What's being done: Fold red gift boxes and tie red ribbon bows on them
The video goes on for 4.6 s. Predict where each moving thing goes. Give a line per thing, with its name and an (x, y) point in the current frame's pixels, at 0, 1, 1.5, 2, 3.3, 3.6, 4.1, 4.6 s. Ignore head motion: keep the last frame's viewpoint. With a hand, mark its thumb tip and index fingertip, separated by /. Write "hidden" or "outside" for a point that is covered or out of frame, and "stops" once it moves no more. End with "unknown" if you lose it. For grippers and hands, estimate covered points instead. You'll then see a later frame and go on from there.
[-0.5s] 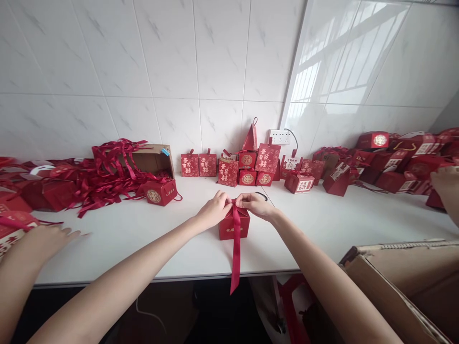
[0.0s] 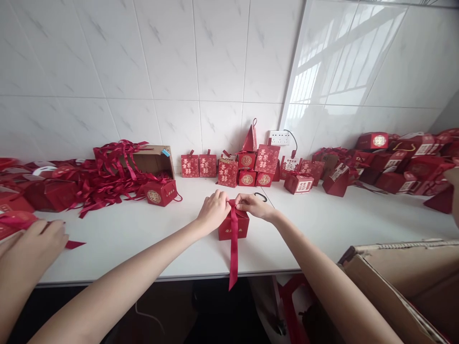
red satin ribbon: (234, 212) (242, 216) (244, 211) (237, 209) (239, 172) (232, 165) (236, 155) (235, 158)
left hand: (225, 203)/(227, 203) (229, 210)/(232, 212) (238, 214)/(232, 214) (222, 199)/(223, 198) (211, 161)/(213, 158) (225, 156)/(225, 153) (243, 157)/(242, 153) (242, 148)/(235, 164)
right hand: (234, 208)/(237, 208) (247, 209)/(249, 212) (244, 202)/(245, 204) (243, 199)/(242, 203) (247, 162)/(243, 166) (239, 156)/(237, 164) (236, 156)/(240, 159) (240, 144)/(241, 153)

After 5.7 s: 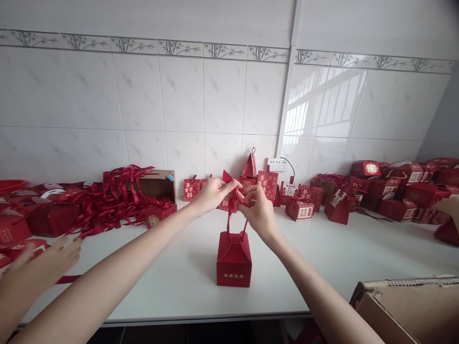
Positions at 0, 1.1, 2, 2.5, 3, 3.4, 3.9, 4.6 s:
red gift box with petal-fold top: (234, 260) (239, 266) (240, 262) (242, 268) (239, 269) (240, 271) (241, 272) (241, 276)
red satin ribbon: (234, 196) (247, 203) (240, 244) (241, 254) (238, 256) (240, 260) (238, 258) (234, 251)
left hand: (241, 182)/(244, 189) (231, 198)/(231, 202) (206, 235)/(202, 235) (232, 257)/(223, 271) (223, 257)/(209, 269) (222, 260)/(207, 272) (227, 252)/(219, 262) (230, 257)/(228, 256)
right hand: (238, 201)/(245, 196) (276, 196)/(278, 193) (313, 314)/(317, 313) (252, 257)/(263, 269) (258, 257)/(264, 267) (266, 270)/(274, 278) (253, 245)/(254, 251) (239, 249)/(239, 244)

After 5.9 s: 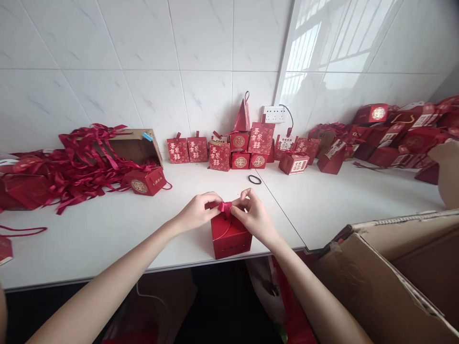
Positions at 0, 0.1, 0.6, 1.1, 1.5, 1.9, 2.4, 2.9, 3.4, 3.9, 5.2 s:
red satin ribbon: (226, 208) (226, 209) (229, 210) (233, 211) (231, 211) (231, 218) (228, 219) (231, 221) (233, 223) (233, 221) (240, 217)
left hand: (222, 208)/(224, 211) (221, 211)/(223, 216) (227, 206)/(232, 217) (228, 206)/(231, 220) (224, 205)/(229, 217) (216, 213)/(221, 216) (218, 223)/(212, 229) (214, 225)/(205, 231) (213, 227)/(205, 233) (213, 214)/(217, 208) (238, 226)/(233, 224)
right hand: (232, 207)/(243, 202) (232, 208)/(242, 202) (235, 208)/(241, 207) (237, 215)/(236, 214) (245, 209)/(240, 214) (254, 221)/(252, 223) (239, 218)/(253, 237) (246, 217)/(259, 231) (252, 219)/(259, 232) (260, 222)/(256, 215) (247, 201)/(241, 196)

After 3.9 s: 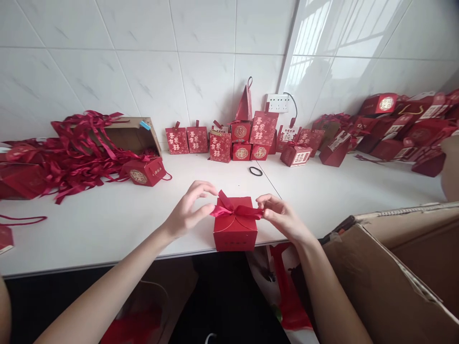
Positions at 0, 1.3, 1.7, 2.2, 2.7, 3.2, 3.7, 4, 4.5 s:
red gift box with petal-fold top: (235, 225) (236, 227) (236, 228) (237, 228) (237, 228) (237, 226) (237, 229) (238, 227) (223, 217)
red satin ribbon: (235, 211) (241, 208) (243, 206) (245, 208) (244, 207) (235, 210) (236, 215) (238, 213) (222, 202)
left hand: (214, 204)/(218, 199) (240, 217)/(234, 214) (240, 217)/(242, 212) (240, 217)/(244, 219) (240, 216)/(245, 217) (222, 209)/(210, 221) (221, 215)/(209, 225) (221, 212)/(213, 221) (204, 198)/(204, 187)
right hand: (262, 212)/(257, 205) (248, 192)/(243, 187) (244, 191)/(240, 187) (243, 192)/(239, 188) (244, 186)/(243, 183) (249, 204)/(267, 226) (257, 213)/(269, 223) (266, 207)/(266, 220) (259, 227)/(249, 243)

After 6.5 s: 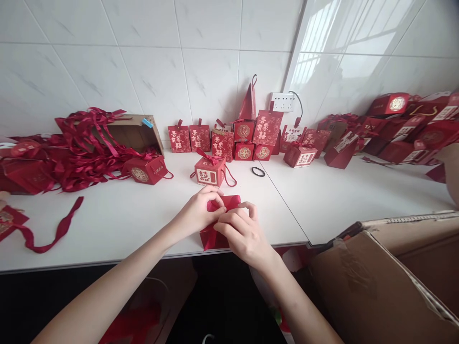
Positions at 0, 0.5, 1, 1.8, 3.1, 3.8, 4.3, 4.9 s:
red gift box with petal-fold top: (218, 226) (223, 224) (221, 224) (221, 226) (225, 226) stops
left hand: (226, 209)/(221, 213) (226, 207)/(224, 210) (225, 210)/(223, 213) (216, 198)/(211, 190) (202, 200)/(196, 205) (218, 234)/(209, 255) (198, 202)/(190, 229) (210, 207)/(199, 223)
right hand: (226, 223)/(215, 227) (243, 226)/(242, 233) (239, 227)/(253, 247) (224, 190)/(241, 207) (254, 202)/(253, 215) (228, 239)/(232, 195) (246, 198)/(246, 207) (240, 199)/(251, 214)

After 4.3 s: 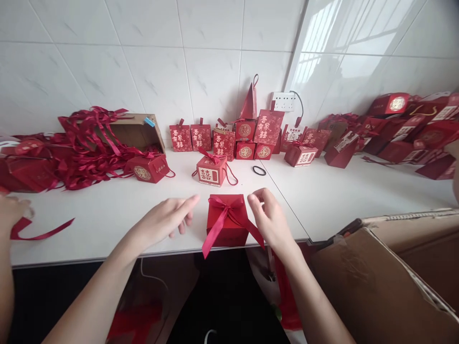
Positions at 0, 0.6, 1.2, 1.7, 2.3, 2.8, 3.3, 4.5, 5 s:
red gift box with petal-fold top: (227, 221) (230, 222) (233, 224) (250, 211) (363, 273) hidden hidden (424, 306) hidden
red satin ribbon: (227, 208) (229, 209) (233, 210) (252, 216) outside hidden hidden (428, 302) hidden
left hand: (202, 199)/(194, 226) (213, 205)/(202, 220) (214, 197)/(212, 217) (242, 226)/(238, 234) (253, 181)/(246, 192) (453, 284)/outside unknown
right hand: (249, 196)/(248, 204) (243, 197)/(254, 212) (261, 210)/(254, 191) (253, 231)/(285, 189) (412, 286)/(382, 245) unknown

